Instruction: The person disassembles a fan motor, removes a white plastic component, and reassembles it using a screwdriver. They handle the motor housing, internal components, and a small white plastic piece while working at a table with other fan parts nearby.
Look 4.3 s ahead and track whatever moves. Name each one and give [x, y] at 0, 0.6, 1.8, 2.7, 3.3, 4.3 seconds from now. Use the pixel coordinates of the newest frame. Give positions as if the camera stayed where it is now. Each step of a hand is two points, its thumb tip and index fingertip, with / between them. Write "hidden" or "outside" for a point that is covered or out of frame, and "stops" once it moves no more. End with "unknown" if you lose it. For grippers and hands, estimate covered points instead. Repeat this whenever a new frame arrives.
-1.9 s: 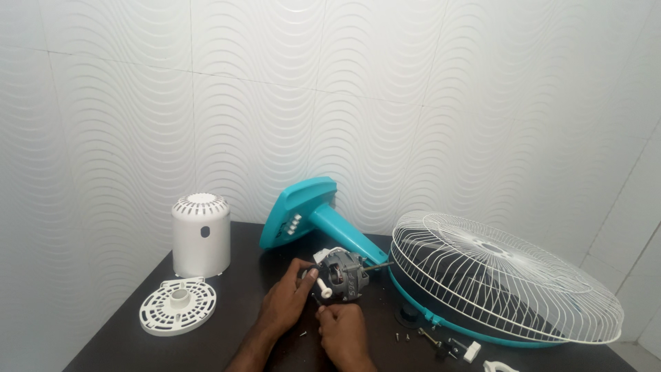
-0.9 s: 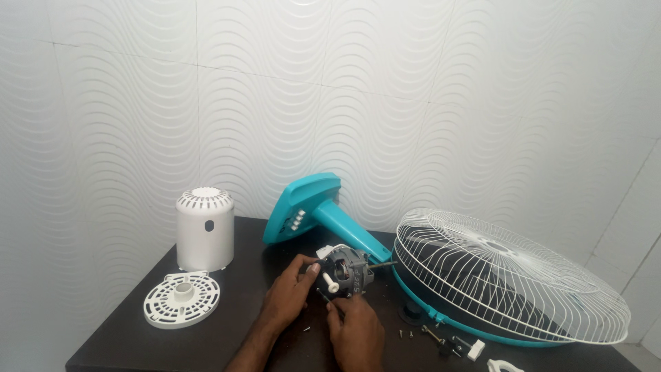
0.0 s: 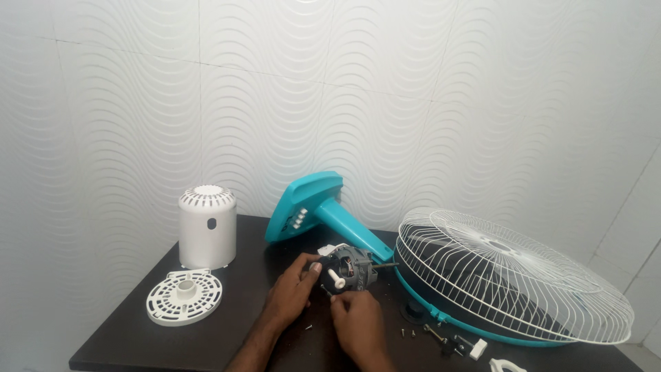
green-handled screwdriver: [328, 293] [329, 295] [341, 304] [349, 282] stops
right hand: [334, 299]/[333, 307] [338, 293]/[337, 320] [338, 309]/[339, 295] [319, 287]/[329, 296] [319, 291]/[330, 293] [322, 296]/[330, 293]

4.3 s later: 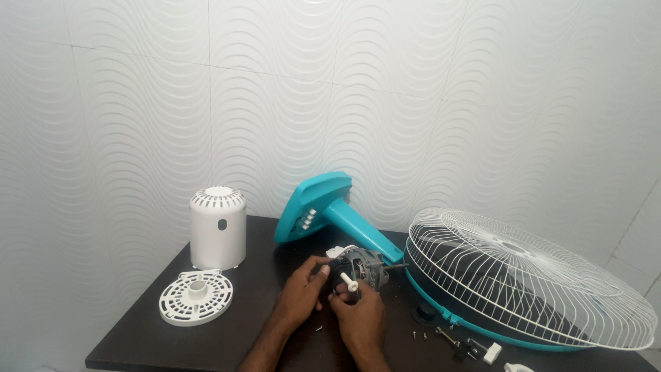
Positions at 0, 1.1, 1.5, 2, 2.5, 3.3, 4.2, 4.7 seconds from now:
green-handled screwdriver: [355, 287] [358, 298] [379, 310] [343, 309] [340, 312] [342, 314] [363, 292] [365, 293]
left hand: [325, 268]/[331, 264] [324, 276]/[316, 268] [312, 285]/[308, 278] [306, 289]/[309, 286] [306, 291]/[310, 287] [306, 292]/[311, 288] [336, 290]/[329, 277] [336, 293]/[327, 283]
right hand: [331, 297]/[339, 294] [334, 307]/[336, 315] [349, 310]/[354, 323] [330, 328]/[332, 321] [328, 332]/[331, 328] [330, 334]/[332, 325] [342, 296]/[351, 278] [344, 295]/[345, 284]

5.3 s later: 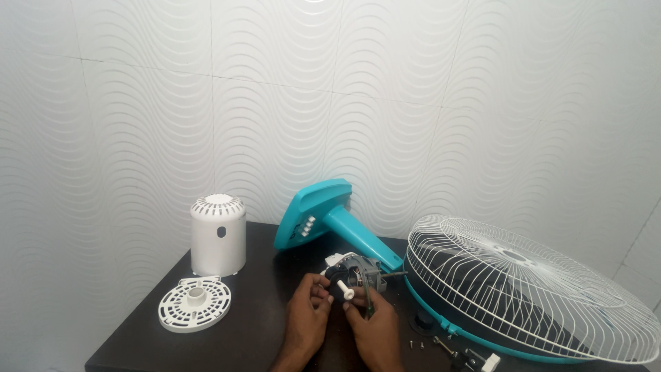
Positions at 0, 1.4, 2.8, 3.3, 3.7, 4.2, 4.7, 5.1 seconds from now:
green-handled screwdriver: [368, 299] [366, 298] [364, 294] [366, 295] [368, 295] [371, 293] [378, 294] [391, 292]
white oscillation knob shaft with black cover: [342, 287] [344, 287] [342, 288] [345, 289] [348, 291] [353, 293] stops
left hand: [329, 298]/[328, 286] [334, 300]/[335, 272] [331, 286]/[332, 278] [334, 283]/[333, 277] [335, 285]/[337, 281] [340, 288]/[343, 278] [341, 298]/[339, 289] [346, 299]/[345, 294]
right hand: [345, 304]/[347, 293] [347, 301]/[351, 278] [350, 290]/[349, 280] [350, 290]/[347, 282] [354, 290]/[350, 282] [354, 293]/[355, 283] [363, 288]/[358, 285] [380, 283]/[363, 289]

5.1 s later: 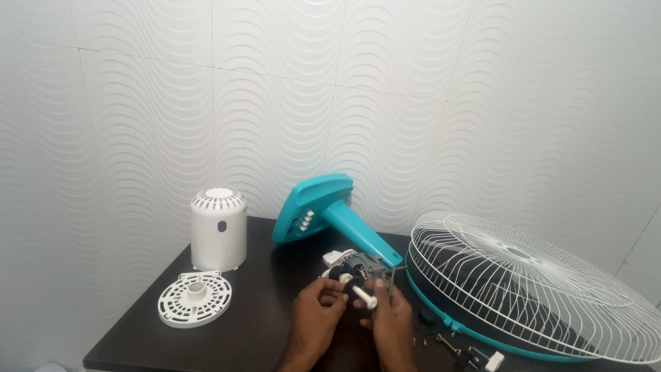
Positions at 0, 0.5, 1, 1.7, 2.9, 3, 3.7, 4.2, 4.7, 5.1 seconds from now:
green-handled screwdriver: [391, 289] [386, 293] [396, 292] [381, 293] [338, 305] [330, 307] [310, 307] [334, 310] [354, 306] [351, 301]
white oscillation knob shaft with black cover: [357, 290] [354, 290] [363, 294] [339, 303] [288, 313] [280, 315] [263, 325] [265, 323] stops
left hand: [346, 296]/[345, 291] [348, 300]/[346, 295] [356, 306]/[348, 292] [332, 317]/[327, 292] [282, 314]/[282, 297] [278, 315]/[277, 298] [263, 335]/[257, 312] [255, 330]/[247, 297] [229, 311]/[237, 298] [272, 294]/[272, 281]
right hand: [380, 281]/[363, 286] [364, 293]/[362, 289] [379, 292]/[368, 293] [358, 300]/[354, 300] [307, 314]/[310, 306] [299, 315]/[305, 308] [280, 326]/[287, 304] [306, 326]/[311, 298] [334, 312]/[330, 303] [327, 303]/[322, 300]

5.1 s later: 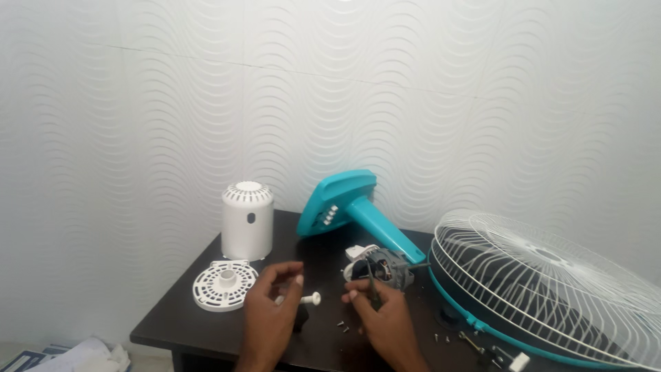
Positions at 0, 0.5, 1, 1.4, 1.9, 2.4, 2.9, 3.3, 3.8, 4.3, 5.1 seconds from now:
green-handled screwdriver: [374, 291] [381, 297] [414, 290] [415, 286] [408, 287] [404, 285] [412, 286] [408, 287] [412, 280] [409, 283] [409, 286]
teal fan base with stand: [353, 206] [353, 206] [353, 206] [353, 206] [346, 205] [345, 204] [345, 204] [345, 204] [343, 204] [345, 207] [339, 207]
left hand: [300, 280]/[299, 268] [348, 272]/[354, 252] [363, 276]/[360, 252] [346, 275]/[351, 261] [366, 287]/[360, 267] [368, 298]/[342, 272] [349, 290]/[354, 288] [351, 281]/[353, 297] [354, 293]/[359, 292] [358, 292]/[362, 290] [353, 298]/[356, 289]
right hand: [351, 292]/[346, 289] [363, 297]/[356, 292] [399, 288]/[405, 272] [394, 288]/[401, 272] [395, 288]/[406, 266] [396, 287]/[407, 264] [403, 290]/[405, 267] [402, 292]/[405, 269] [387, 272]/[404, 275] [390, 275]/[403, 273] [390, 288]/[395, 273]

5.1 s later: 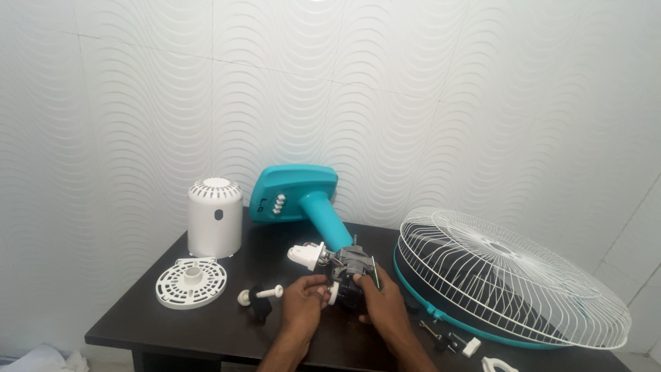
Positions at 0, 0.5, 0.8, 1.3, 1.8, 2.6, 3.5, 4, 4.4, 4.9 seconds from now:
grey fan motor: [352, 271] [351, 270] [350, 270] [350, 269] [351, 269] [346, 263] [340, 266] stops
green-handled screwdriver: [376, 275] [374, 274] [374, 274] [372, 275] [373, 275] [372, 262] [364, 266] [365, 269] [375, 271] [378, 264]
left hand: [324, 287]/[327, 280] [329, 289]/[326, 281] [328, 293]/[326, 283] [329, 281]/[335, 282] [324, 277]/[326, 276] [334, 285]/[321, 263] [307, 276]/[303, 266] [314, 284]/[296, 265] [323, 281]/[299, 247] [338, 266]/[337, 257]
right hand: [358, 276]/[364, 263] [355, 275]/[369, 260] [354, 274]/[370, 261] [354, 274]/[365, 265] [355, 267]/[372, 271] [349, 273]/[366, 245] [342, 281]/[362, 255] [341, 283]/[360, 261] [355, 279]/[370, 258] [362, 259]/[362, 255]

